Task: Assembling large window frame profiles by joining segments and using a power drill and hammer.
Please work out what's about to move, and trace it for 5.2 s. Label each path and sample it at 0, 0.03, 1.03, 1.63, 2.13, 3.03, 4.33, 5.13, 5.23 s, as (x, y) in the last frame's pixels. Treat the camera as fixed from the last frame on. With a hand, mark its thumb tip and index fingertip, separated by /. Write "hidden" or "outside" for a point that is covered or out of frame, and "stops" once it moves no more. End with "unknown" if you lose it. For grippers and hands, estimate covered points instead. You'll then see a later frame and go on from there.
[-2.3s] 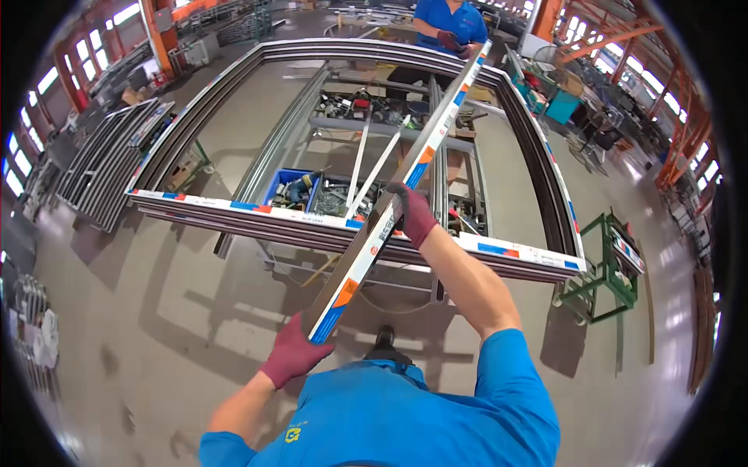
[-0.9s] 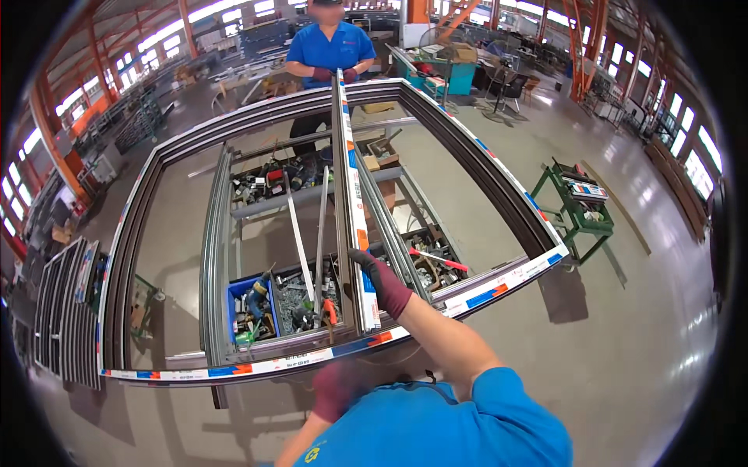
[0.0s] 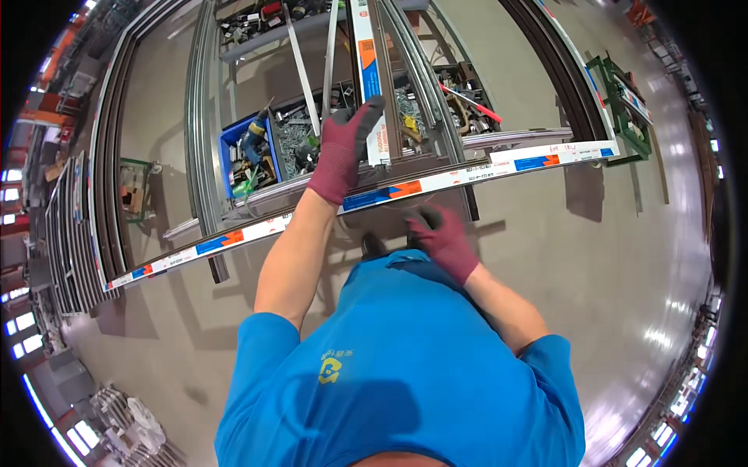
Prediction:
long window profile with printed protective film: (368, 41) (368, 42) (366, 46) (378, 50) (411, 43) (418, 59) (474, 89) stops
silver and black pneumatic drill: (306, 152) (306, 152) (306, 152) (306, 152) (306, 152) (306, 152) (303, 171) (365, 171) (374, 171)
left hand: (377, 102)/(379, 114) (379, 102)/(378, 117) (378, 108)/(378, 123) (399, 117)/(394, 125) (442, 112)/(423, 119) (466, 132)/(449, 132) (297, 163)/(302, 173) (370, 178)/(369, 172) (375, 182)/(379, 178)
right hand: (403, 217)/(410, 217) (405, 215)/(413, 210) (424, 122)/(413, 119) (447, 218)/(441, 217) (483, 217)/(477, 212) (481, 211)/(482, 212) (419, 268)/(428, 252) (353, 198)/(368, 178) (355, 194)/(367, 177)

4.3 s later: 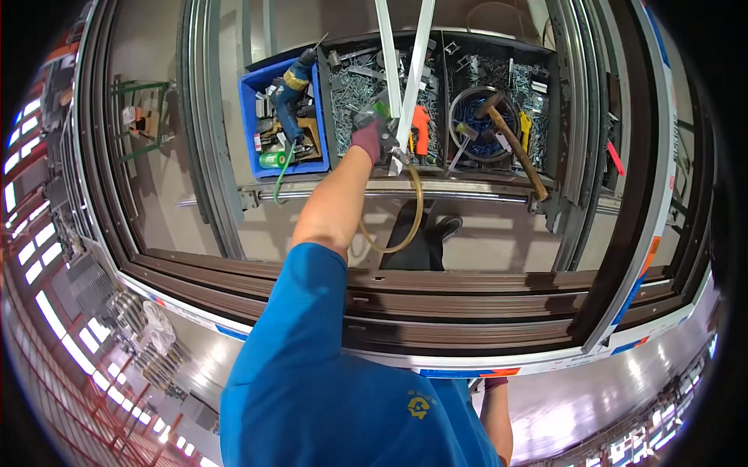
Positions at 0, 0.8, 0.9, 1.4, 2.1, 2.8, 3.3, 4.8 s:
long window profile with printed protective film: (657, 152) (657, 152) (657, 152) (657, 152) (657, 152) (657, 152) (657, 152) (604, 59)
silver and black pneumatic drill: (380, 131) (474, 214) (484, 221) (510, 243) (514, 271) (504, 365) (526, 452) (558, 411)
blue screw: hidden hidden hidden hidden hidden hidden (562, 399) (583, 333)
left hand: (374, 120)/(377, 130) (466, 223)/(467, 205) (470, 234)/(476, 222) (478, 164)/(475, 152) (482, 126)/(474, 118) (526, 157)/(518, 156) (570, 403)/(570, 389) (594, 279)/(574, 263)
right hand: (468, 318)/(484, 301) (436, 236)/(461, 209) (440, 234)/(462, 208) (454, 253)/(471, 228) (472, 317)/(482, 299) (497, 371)/(493, 355) (507, 428)/(521, 405) (527, 396)/(551, 379)

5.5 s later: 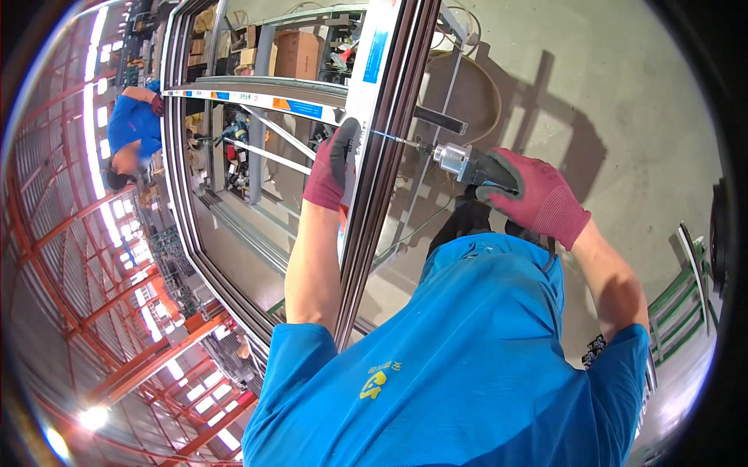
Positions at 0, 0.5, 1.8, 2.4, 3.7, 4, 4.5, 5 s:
silver and black pneumatic drill: (473, 166) (465, 164) (444, 156) (447, 154) (441, 167) (450, 171) (451, 165) (447, 164)
right hand: (495, 198)/(495, 152) (489, 195)/(490, 150) (466, 188)/(469, 138) (466, 188)/(468, 135) (463, 204)/(468, 151) (466, 211)/(470, 158) (468, 202)/(474, 150) (465, 203)/(472, 151)

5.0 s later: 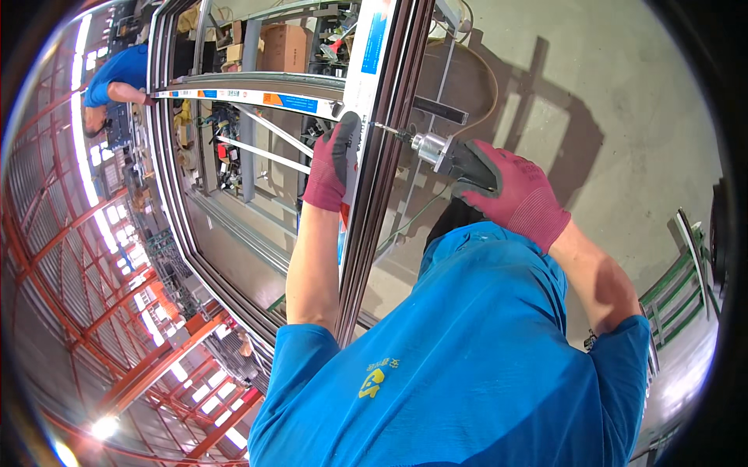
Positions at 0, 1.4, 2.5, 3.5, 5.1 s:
silver and black pneumatic drill: (452, 156) (480, 177) (480, 171) (477, 134) (416, 163)
blue screw: hidden hidden (407, 124) (399, 112) hidden
left hand: (348, 116)/(355, 133) (312, 150)/(315, 132) (407, 122)/(412, 105) (367, 135)/(362, 125) (393, 169)/(400, 155)
right hand: (472, 196)/(477, 142) (500, 213)/(502, 160) (495, 204)/(506, 157) (498, 165)/(500, 117) (433, 185)/(438, 158)

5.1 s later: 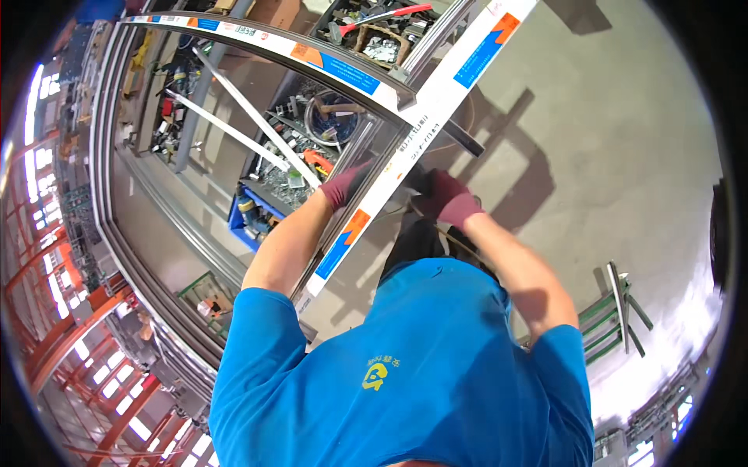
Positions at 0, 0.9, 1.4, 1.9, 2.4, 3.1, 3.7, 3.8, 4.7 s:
silver and black pneumatic drill: (411, 179) (309, 216) (293, 222) stops
short white profile with red handwriting: (473, 41) (530, 7) (518, 22) (327, 157) (281, 299) (251, 360) (269, 341) (258, 355) (253, 364)
wooden-handled hammer: (339, 109) (339, 109) (339, 109) (339, 109) (339, 109) (339, 109) (339, 109) (339, 109) (345, 73)
left hand: (382, 176)/(391, 163) (303, 198)/(303, 199) (311, 252)/(304, 230) (336, 275)/(283, 268) (288, 317)/(267, 309) (247, 366)/(246, 363) (249, 357)/(247, 353) (244, 364)/(242, 359) (261, 290)/(247, 280)
right hand: (421, 205)/(431, 179) (486, 68)/(487, 60) (454, 67)/(471, 61) (279, 242)/(289, 215) (333, 258)/(314, 241) (269, 361)/(272, 326) (315, 193)/(321, 178) (328, 167)/(335, 152) (360, 80)/(367, 66)

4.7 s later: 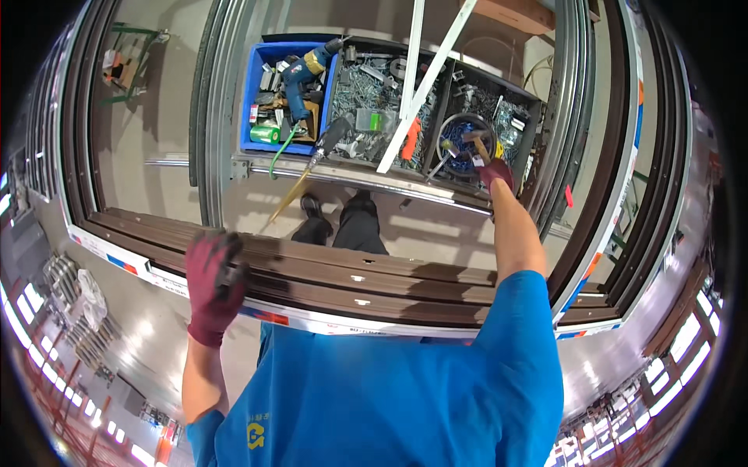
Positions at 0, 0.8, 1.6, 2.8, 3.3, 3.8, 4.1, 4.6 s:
wooden-handled hammer: (484, 155) (340, 214) (157, 349) (159, 218) (165, 181) (185, 197) (187, 183) (171, 211)
small profile offcut block: (479, 162) (387, 190) (141, 175) (207, 230) (208, 239) (204, 250) (204, 240) (245, 197)
left hand: (236, 269)/(232, 245) (309, 271)/(281, 182) (89, 263)/(90, 235) (137, 270)/(148, 251) (136, 268)/(145, 252) (136, 275)/(147, 257) (139, 271)/(148, 251) (160, 236)/(173, 219)
right hand: (477, 168)/(489, 167) (321, 232)/(333, 228) (139, 325)/(146, 327) (150, 234)/(168, 227) (162, 223)/(179, 214) (194, 239)/(194, 218) (187, 236)/(201, 216) (171, 253)/(191, 217)

